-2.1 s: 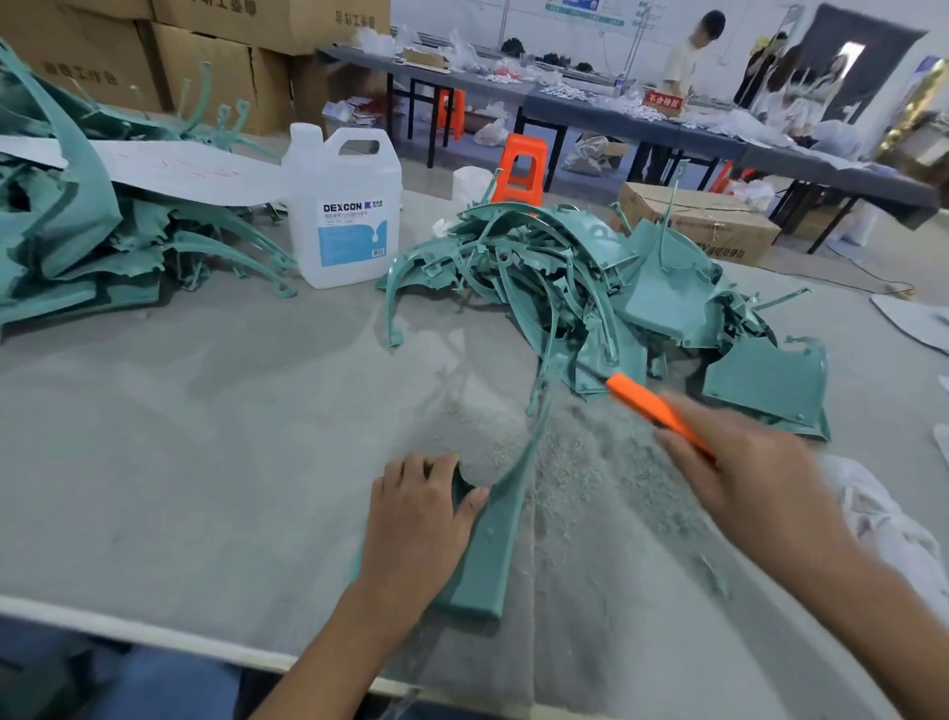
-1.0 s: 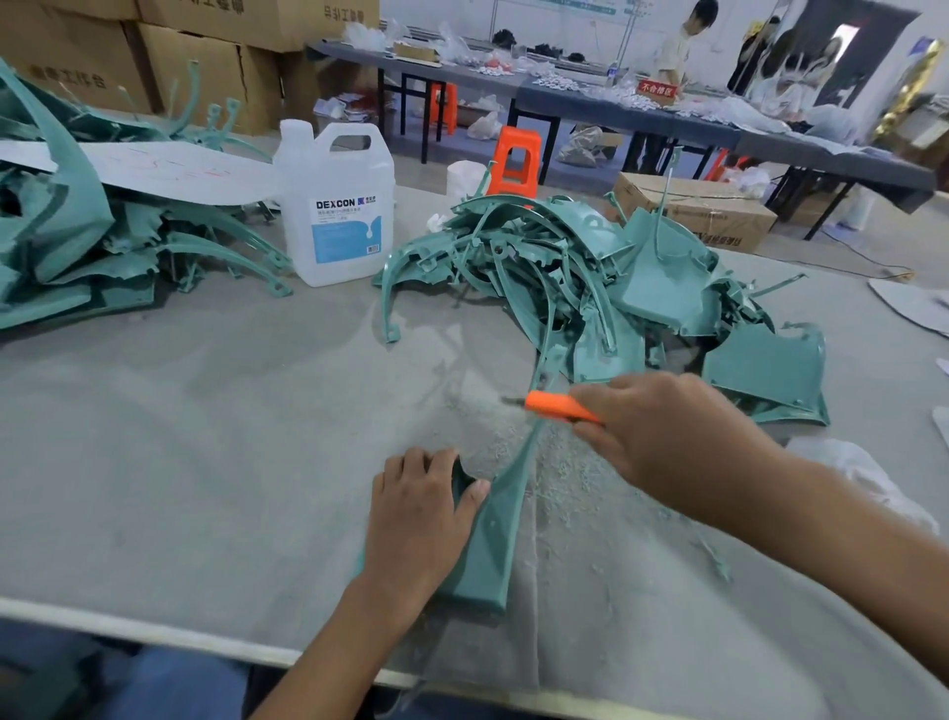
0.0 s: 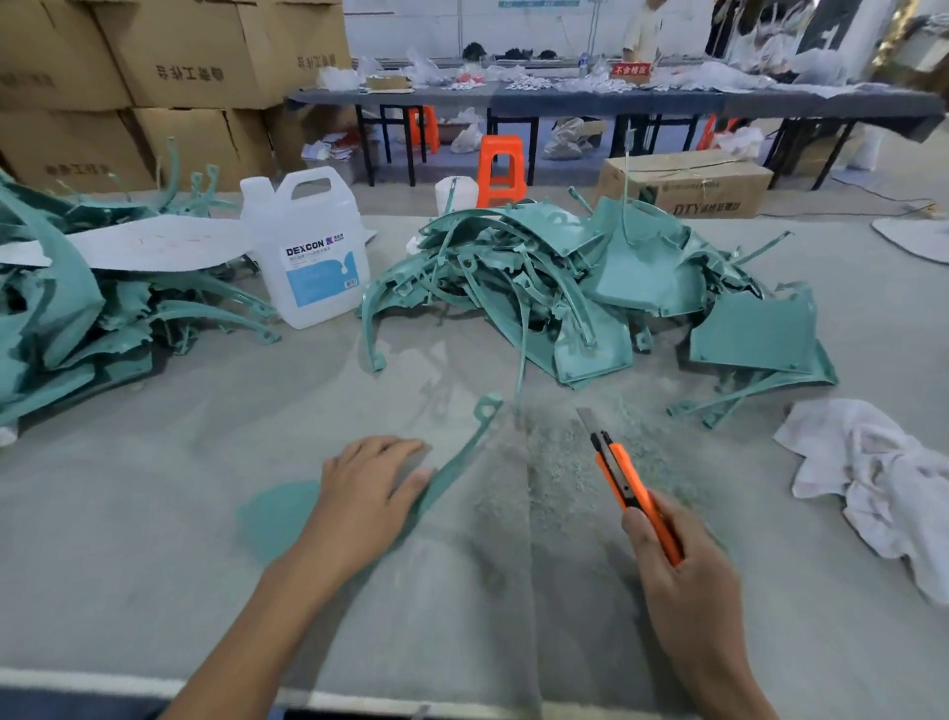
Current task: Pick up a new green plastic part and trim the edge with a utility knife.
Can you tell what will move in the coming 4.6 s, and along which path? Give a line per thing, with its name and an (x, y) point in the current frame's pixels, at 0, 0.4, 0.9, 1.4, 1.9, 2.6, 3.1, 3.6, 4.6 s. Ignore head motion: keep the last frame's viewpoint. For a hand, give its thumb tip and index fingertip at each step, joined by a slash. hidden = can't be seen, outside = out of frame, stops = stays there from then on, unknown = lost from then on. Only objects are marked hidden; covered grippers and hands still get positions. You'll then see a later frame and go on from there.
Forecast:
orange utility knife: (629, 484) (615, 491) (588, 501) (587, 505) (613, 499) (621, 498) (626, 494) (630, 479) (436, 519)
green plastic part: (304, 514) (309, 480) (315, 483) (317, 485) (327, 501) (370, 509) (416, 461) (416, 447) (383, 524)
left hand: (426, 464)/(422, 441) (473, 466)/(467, 471) (455, 517)/(463, 503) (462, 506)/(466, 502) (464, 461)/(463, 481) (362, 569)/(324, 491) (429, 505)/(390, 457) (404, 467)/(405, 473) (402, 549)/(384, 541)
right hand: (629, 518)/(632, 494) (615, 524)/(621, 497) (591, 527)/(593, 500) (596, 532)/(600, 506) (615, 519)/(619, 495) (617, 518)/(626, 497) (628, 516)/(632, 496) (638, 513)/(637, 491) (451, 576)/(417, 505)

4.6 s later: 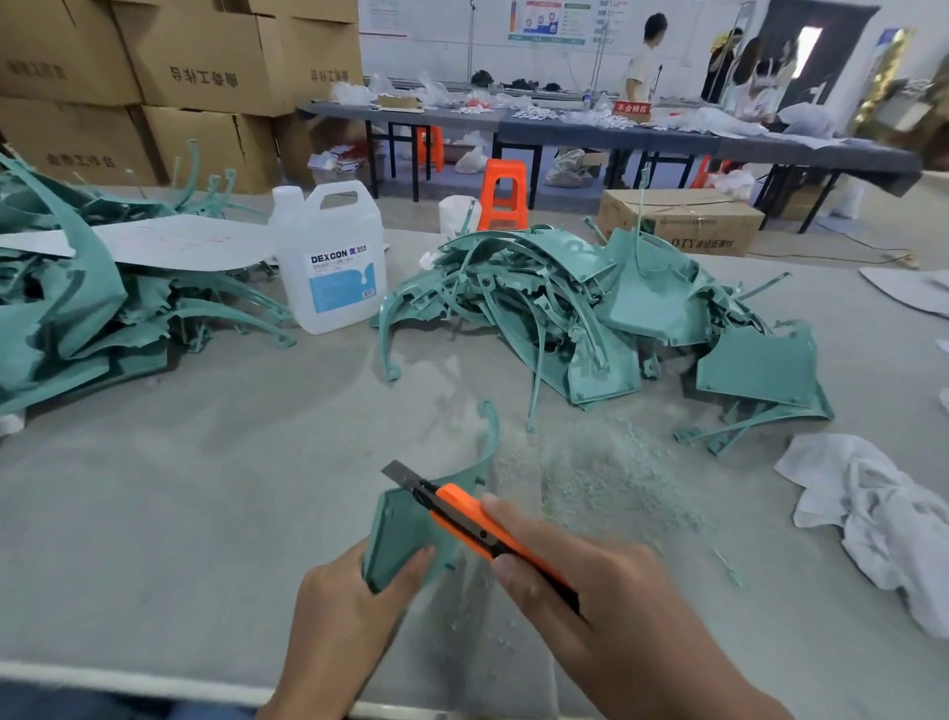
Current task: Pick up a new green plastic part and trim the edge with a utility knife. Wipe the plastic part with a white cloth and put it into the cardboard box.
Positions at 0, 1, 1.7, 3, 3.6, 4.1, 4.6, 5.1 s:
orange utility knife: (482, 526) (496, 419) (459, 465) (372, 476) (552, 467) (636, 529) stops
green plastic part: (408, 531) (391, 526) (384, 530) (386, 534) (391, 529) (392, 528) (393, 530) (446, 578)
white cloth: (872, 512) (872, 512) (872, 512) (872, 512) (872, 512) (848, 485) (772, 524) (438, 522)
left hand: (426, 557)/(407, 548) (404, 566)/(388, 545) (398, 563)/(384, 544) (399, 561)/(386, 544) (396, 559)/(388, 547) (378, 550)/(379, 537) (385, 541)/(385, 533) (487, 580)/(508, 539)
right hand: (494, 582)/(467, 511) (527, 436)/(514, 413) (514, 506)/(490, 458) (455, 504)/(436, 442) (580, 484)/(583, 480) (826, 479)/(906, 478) (759, 498)/(788, 524) (430, 482)/(436, 481)

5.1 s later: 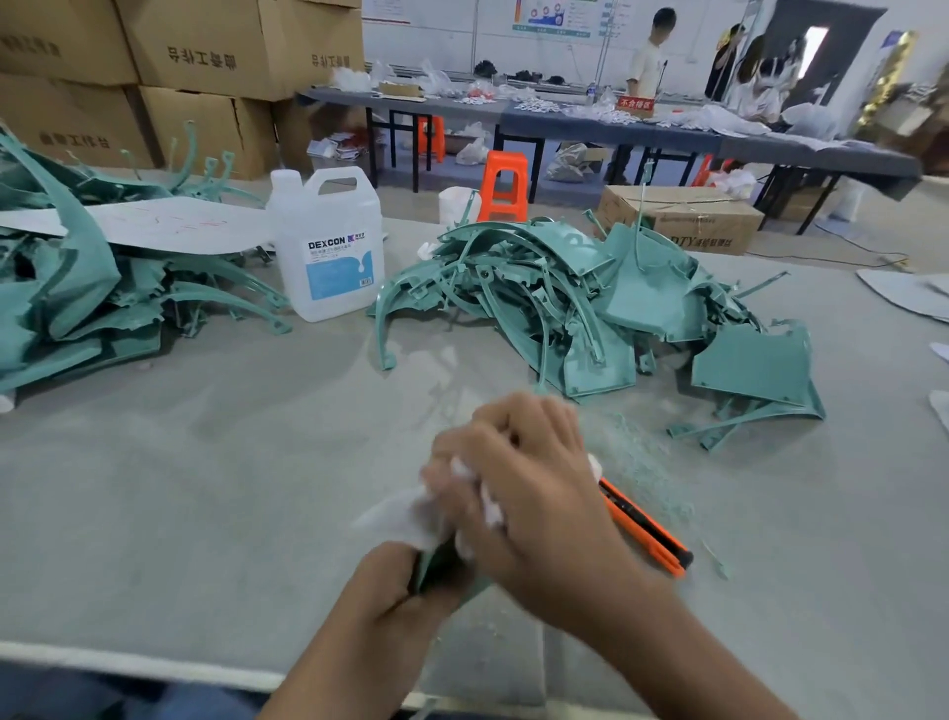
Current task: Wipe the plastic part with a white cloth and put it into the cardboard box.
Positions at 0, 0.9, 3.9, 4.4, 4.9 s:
green plastic part: (437, 564) (411, 467) (164, 507) outside hidden
white cloth: (430, 508) (418, 423) hidden hidden (867, 503)
left hand: (477, 567)/(500, 527) (346, 435)/(411, 406) (88, 517)/(99, 496) outside (353, 412)/(368, 436)
right hand: (423, 467)/(429, 467) (502, 367)/(492, 386) unknown

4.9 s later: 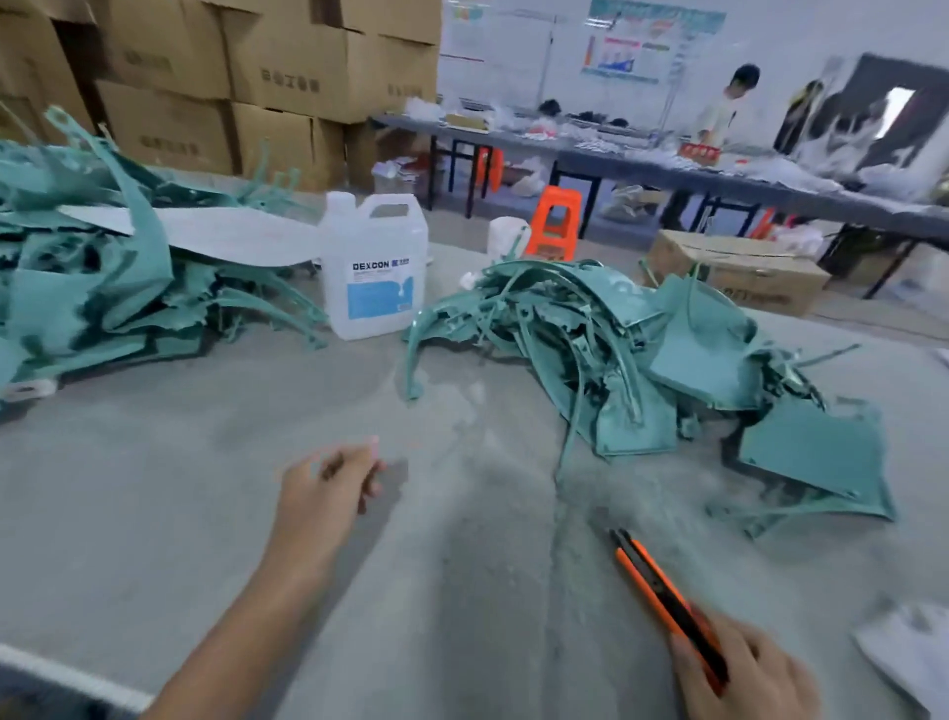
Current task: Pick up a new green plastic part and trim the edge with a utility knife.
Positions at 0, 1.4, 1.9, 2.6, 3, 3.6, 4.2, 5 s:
orange utility knife: (664, 600) (672, 599) (689, 603) (694, 595) (606, 604) (603, 602) (592, 597) (615, 584)
green plastic part: hidden (449, 477) (442, 464) (481, 533) (472, 508) (472, 508) (466, 505) (422, 598)
left hand: (369, 445)/(380, 474) (324, 524)/(325, 468) (414, 463)/(432, 446) (505, 615)/(485, 532) (493, 545)/(471, 507) (485, 536)/(470, 500) (481, 532)/(468, 497) (454, 542)/(480, 540)
right hand: (679, 641)/(688, 621) (672, 648)/(696, 629) (689, 643)/(708, 627) (683, 646)/(711, 605) (616, 657)/(611, 641) (610, 651)/(606, 622) (598, 639)/(597, 619) (621, 633)/(616, 624)

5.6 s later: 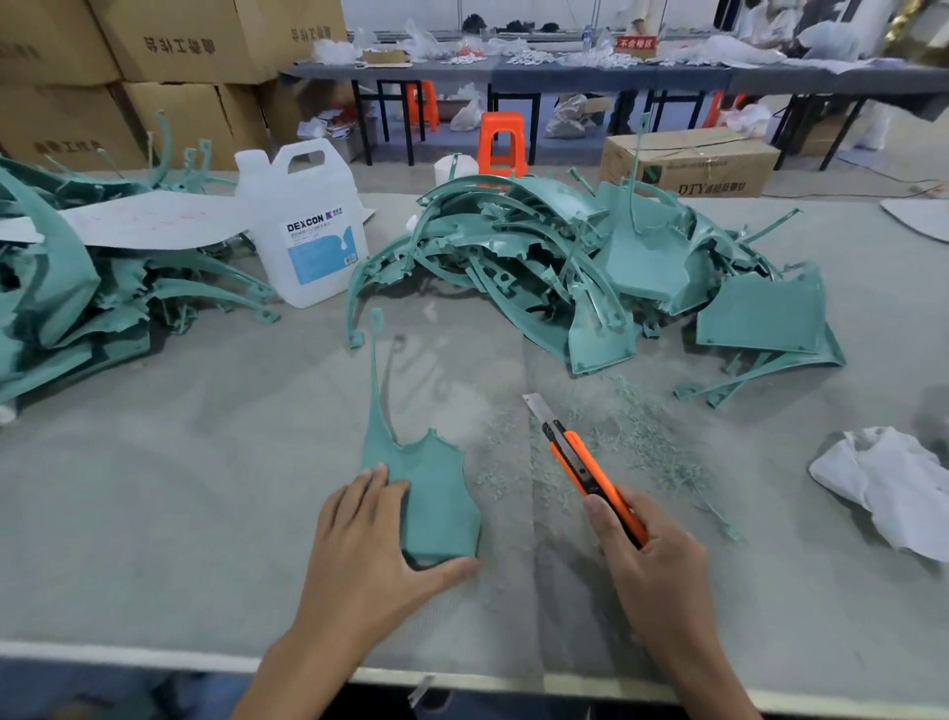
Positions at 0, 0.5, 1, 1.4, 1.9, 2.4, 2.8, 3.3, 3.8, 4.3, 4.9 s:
orange utility knife: (587, 471) (588, 472) (597, 472) (557, 499) (600, 476) (586, 485) (606, 472) (585, 509) (578, 517) (584, 519) (621, 485)
green plastic part: (430, 497) (344, 416) (446, 461) (470, 448) (474, 448) (483, 452) (446, 494) (464, 470) (464, 471) (464, 473) (448, 430)
left hand: (477, 565)/(409, 478) (346, 452)/(347, 460) (431, 490)/(446, 475) (440, 484)/(462, 443) (440, 489)/(465, 449) (437, 497)/(468, 450) (385, 526)/(431, 471) (492, 509)/(451, 424) (491, 513)/(450, 427) (489, 515)/(451, 429) (451, 488)/(467, 448)
right hand: (597, 508)/(591, 501) (591, 514)/(589, 503) (596, 507)/(595, 500) (574, 536)/(574, 512) (593, 510)/(599, 515) (584, 524)/(591, 519) (606, 504)/(610, 502) (594, 544)/(604, 542) (590, 553)/(600, 549) (591, 548)/(598, 548) (619, 522)/(631, 516)

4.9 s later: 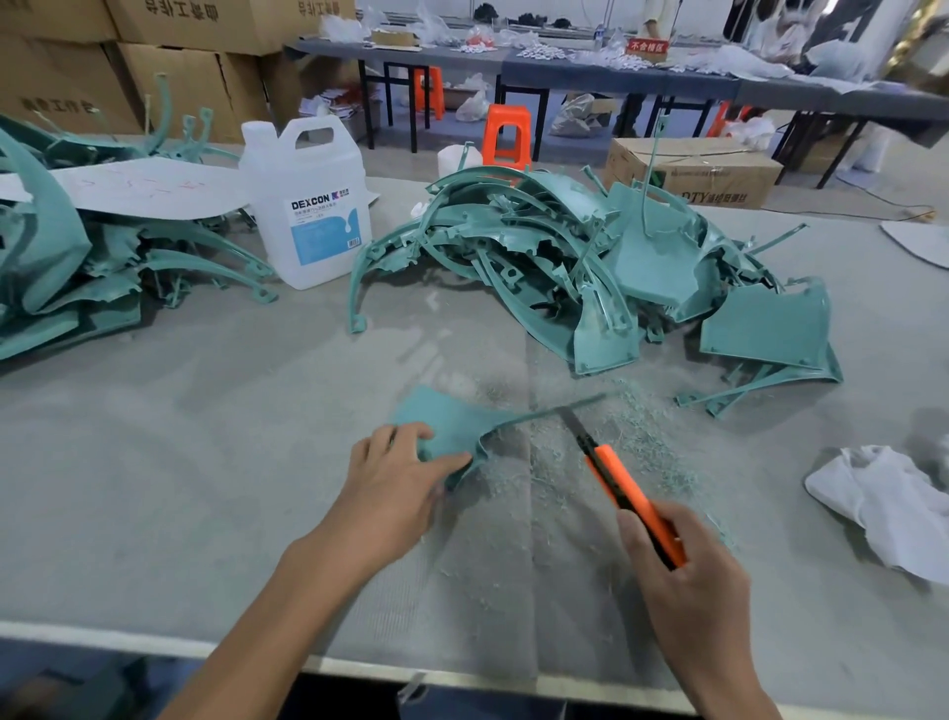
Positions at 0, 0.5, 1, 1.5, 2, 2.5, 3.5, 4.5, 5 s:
orange utility knife: (623, 488) (581, 515) (581, 514) (574, 496) (565, 501) (568, 500) (580, 493) (578, 475) (590, 460)
green plastic part: (449, 423) (461, 423) (458, 423) (458, 423) (455, 424) (455, 424) (495, 468) (499, 475) (498, 476)
left hand: (449, 482)/(467, 443) (474, 480)/(474, 466) (469, 481)/(452, 494) (471, 482)/(454, 495) (470, 481)/(456, 492) (471, 482)/(460, 485) (542, 514)/(481, 432) stops
right hand: (618, 525)/(632, 520) (587, 551)/(595, 529) (589, 544)/(594, 528) (581, 517)/(584, 509) (575, 528)/(579, 515) (573, 528)/(582, 514) (581, 523)/(585, 500) (589, 509)/(590, 487) (601, 496)/(611, 470)

